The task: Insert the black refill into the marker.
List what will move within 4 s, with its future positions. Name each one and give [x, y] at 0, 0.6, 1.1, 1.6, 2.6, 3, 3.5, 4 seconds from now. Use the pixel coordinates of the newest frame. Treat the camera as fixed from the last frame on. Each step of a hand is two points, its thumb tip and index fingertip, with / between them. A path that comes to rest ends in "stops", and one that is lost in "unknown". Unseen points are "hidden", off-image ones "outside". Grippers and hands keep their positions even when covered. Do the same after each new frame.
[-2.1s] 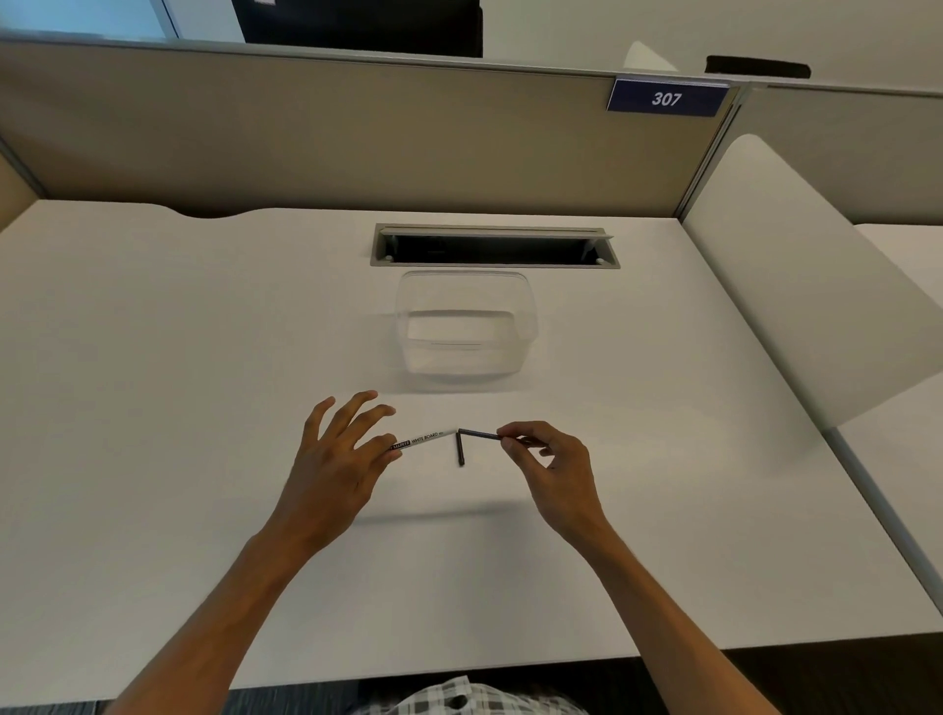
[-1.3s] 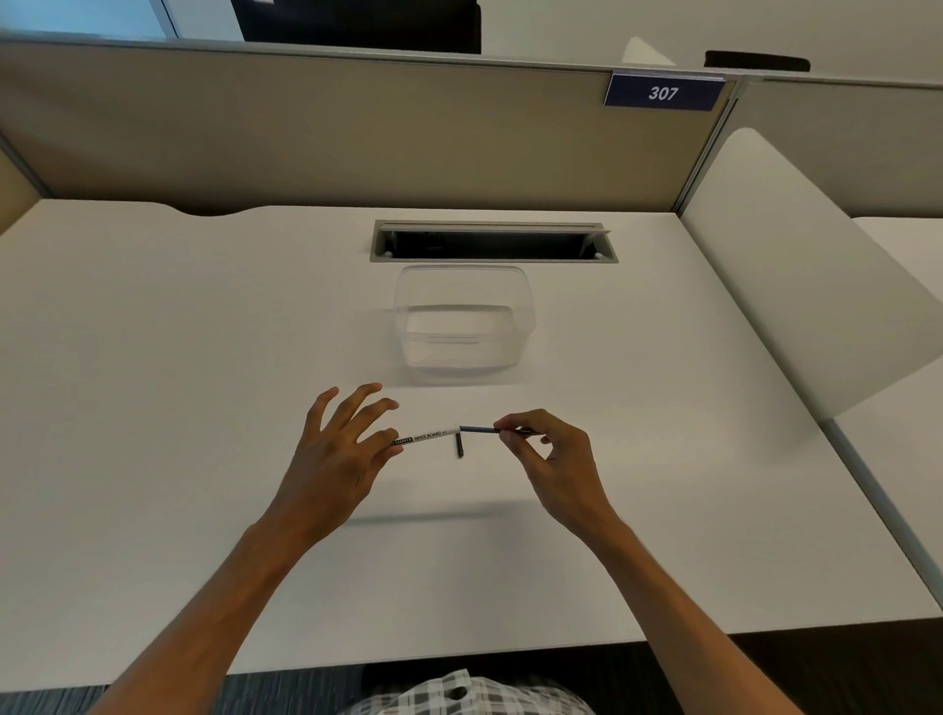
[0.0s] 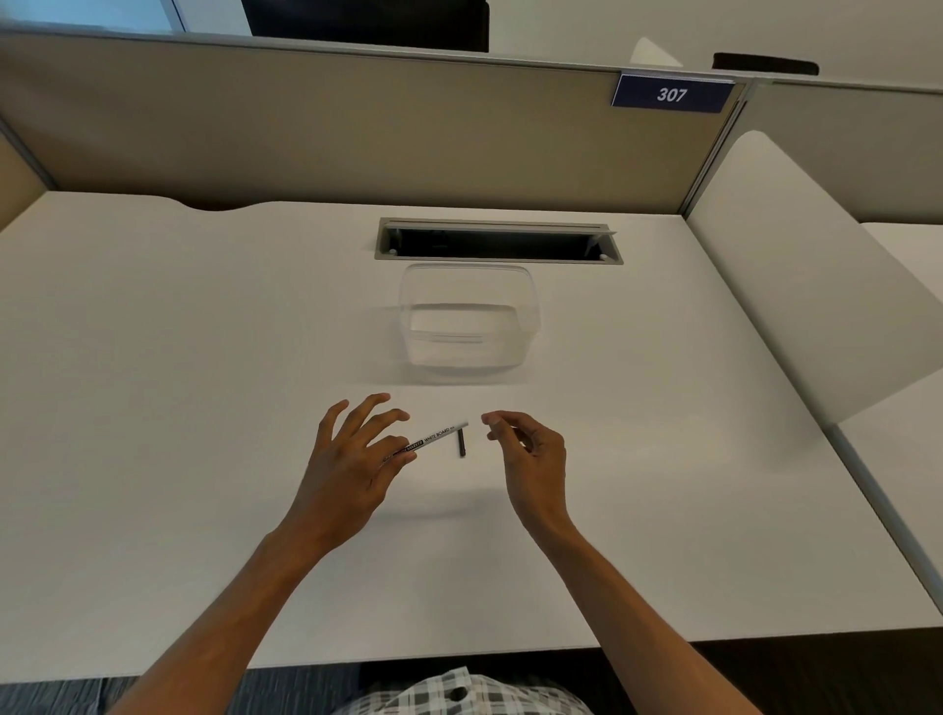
white whiteboard marker with black cap: [421, 442] [411, 449] [414, 437] [414, 429] [424, 431] [431, 426] [442, 427] [442, 431]
short black marker end plug: [461, 442] [460, 435] [470, 412] [473, 407] [484, 415] [489, 414] [498, 419] [498, 425]
left hand: [406, 453]/[404, 453] [397, 457]/[394, 459] [400, 445]/[397, 449] [399, 438]/[396, 440] [407, 438]/[405, 439] [415, 433]/[412, 433] [425, 433]/[421, 429] [422, 440]/[420, 437]
right hand: [494, 421]/[484, 421] [457, 442]/[466, 442] [479, 422]/[475, 423] [487, 409]/[481, 408] [490, 414]/[488, 411] [493, 412]/[490, 416] [504, 398]/[493, 424] [506, 420]/[504, 427]

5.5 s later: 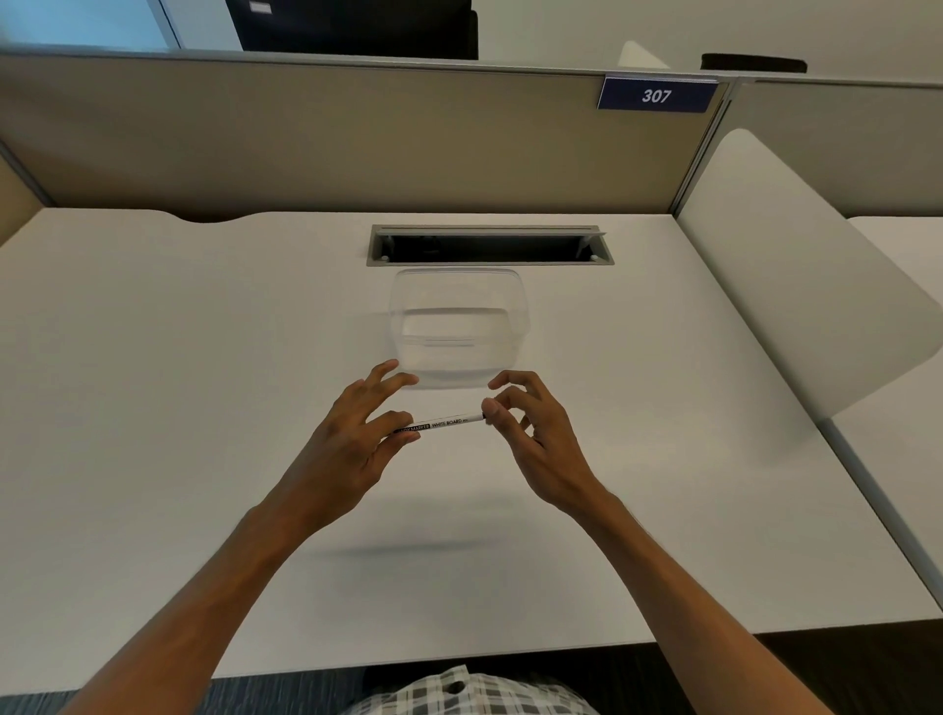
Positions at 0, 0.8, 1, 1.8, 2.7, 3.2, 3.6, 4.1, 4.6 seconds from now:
right hand: [487, 399]/[488, 428] [491, 403]/[493, 431] [492, 403]/[498, 434] [489, 411]/[484, 417] [487, 403]/[495, 444] [487, 411]/[488, 430] [479, 404]/[490, 442] [484, 393]/[487, 437] [473, 393]/[478, 392]

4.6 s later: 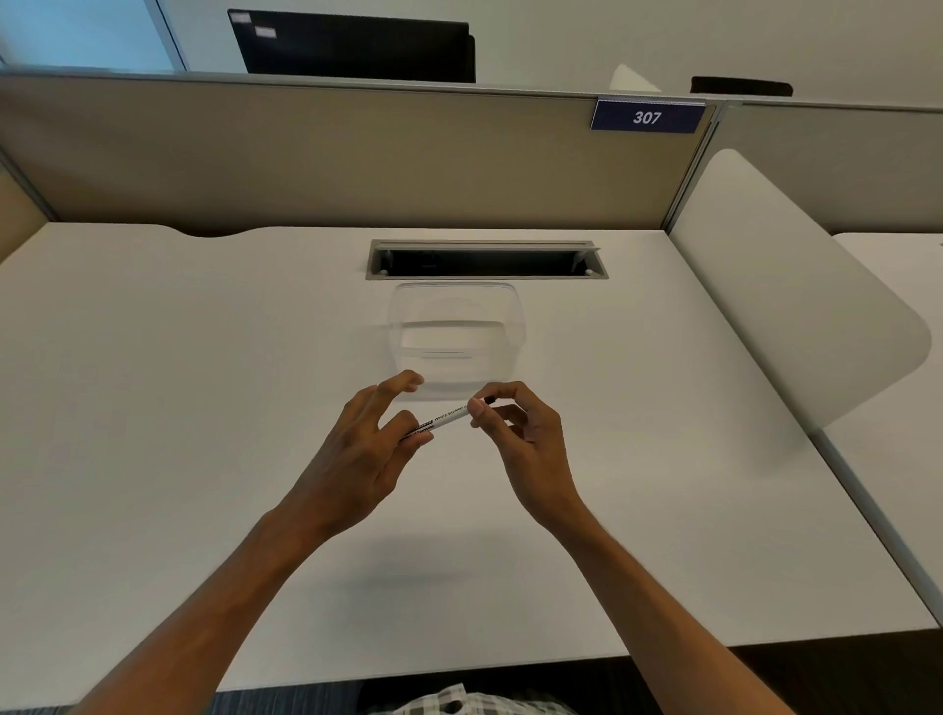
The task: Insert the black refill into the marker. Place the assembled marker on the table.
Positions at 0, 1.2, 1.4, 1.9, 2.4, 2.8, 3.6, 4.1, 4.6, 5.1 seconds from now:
white whiteboard marker with black cap: [433, 423] [443, 409] [443, 403] [442, 400] [439, 397] [445, 397] [453, 415] [490, 414] [492, 414] hidden
left hand: [426, 436]/[412, 442] [437, 426]/[428, 430] [433, 418]/[426, 428] [423, 406]/[413, 411] [423, 402]/[409, 402] [435, 411]/[428, 419] [450, 429]/[441, 426] [403, 446]/[385, 424] [397, 462]/[377, 428] [397, 462]/[376, 428]
right hand: [470, 404]/[475, 403] [475, 376]/[471, 379] [484, 371]/[473, 386] [486, 379]/[489, 401] [478, 374]/[481, 402] [476, 372]/[469, 370] [502, 362]/[472, 363] [524, 348]/[495, 348] [512, 351]/[509, 396] [486, 385]/[496, 406]

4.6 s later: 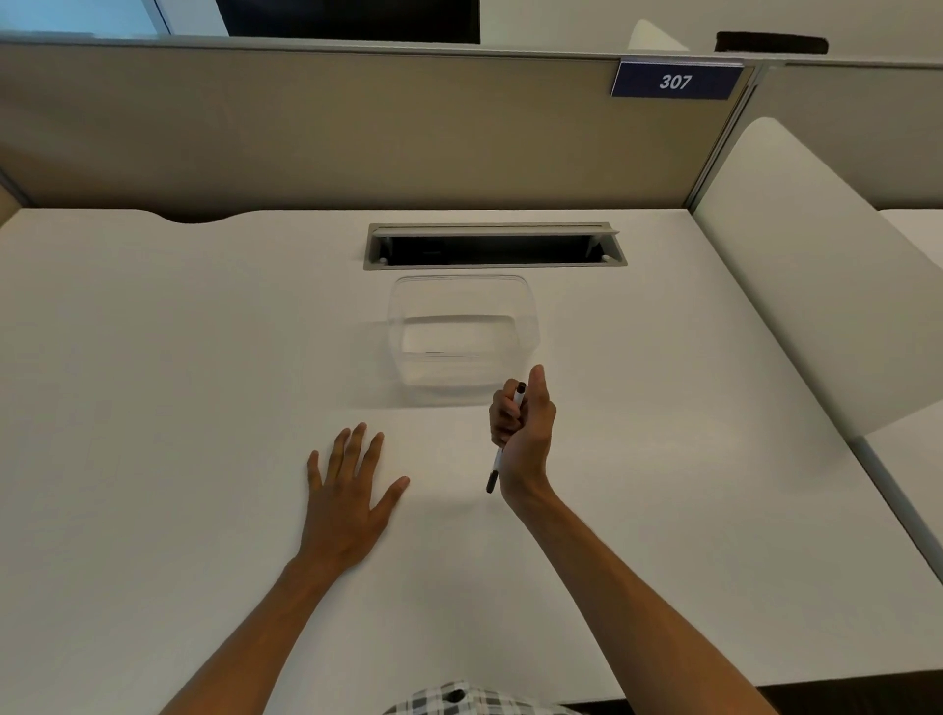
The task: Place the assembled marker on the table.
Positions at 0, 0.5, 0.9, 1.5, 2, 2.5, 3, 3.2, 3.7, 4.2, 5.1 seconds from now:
white whiteboard marker with black cap: [505, 439] hidden hidden hidden hidden hidden [499, 457] [503, 451] hidden hidden [491, 443]
right hand: [528, 368]/[524, 417] [498, 404]/[510, 429] [494, 413]/[500, 440] [493, 405]/[500, 434] [493, 404]/[500, 432] [495, 411]/[498, 444] [509, 407]/[512, 445] [511, 421]/[514, 443] [498, 418]/[502, 444] [498, 416]/[500, 446] [524, 426]/[511, 439]

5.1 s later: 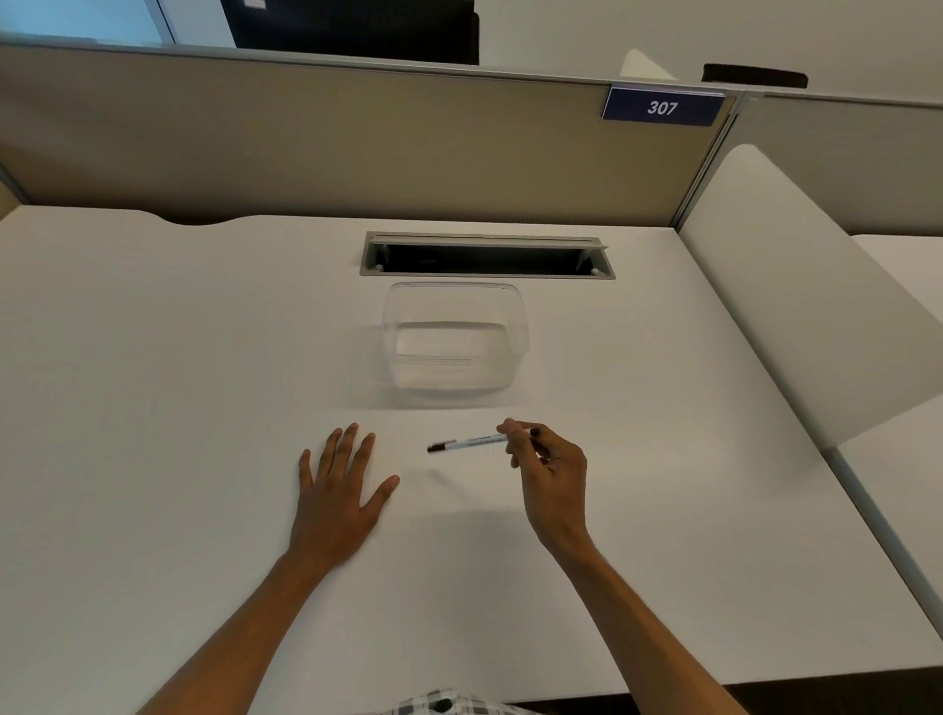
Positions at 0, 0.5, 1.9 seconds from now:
white whiteboard marker with black cap: [480, 441] [473, 465] [451, 468]
right hand: [512, 425]/[499, 438] [490, 477]/[490, 478] [454, 480]/[470, 496]

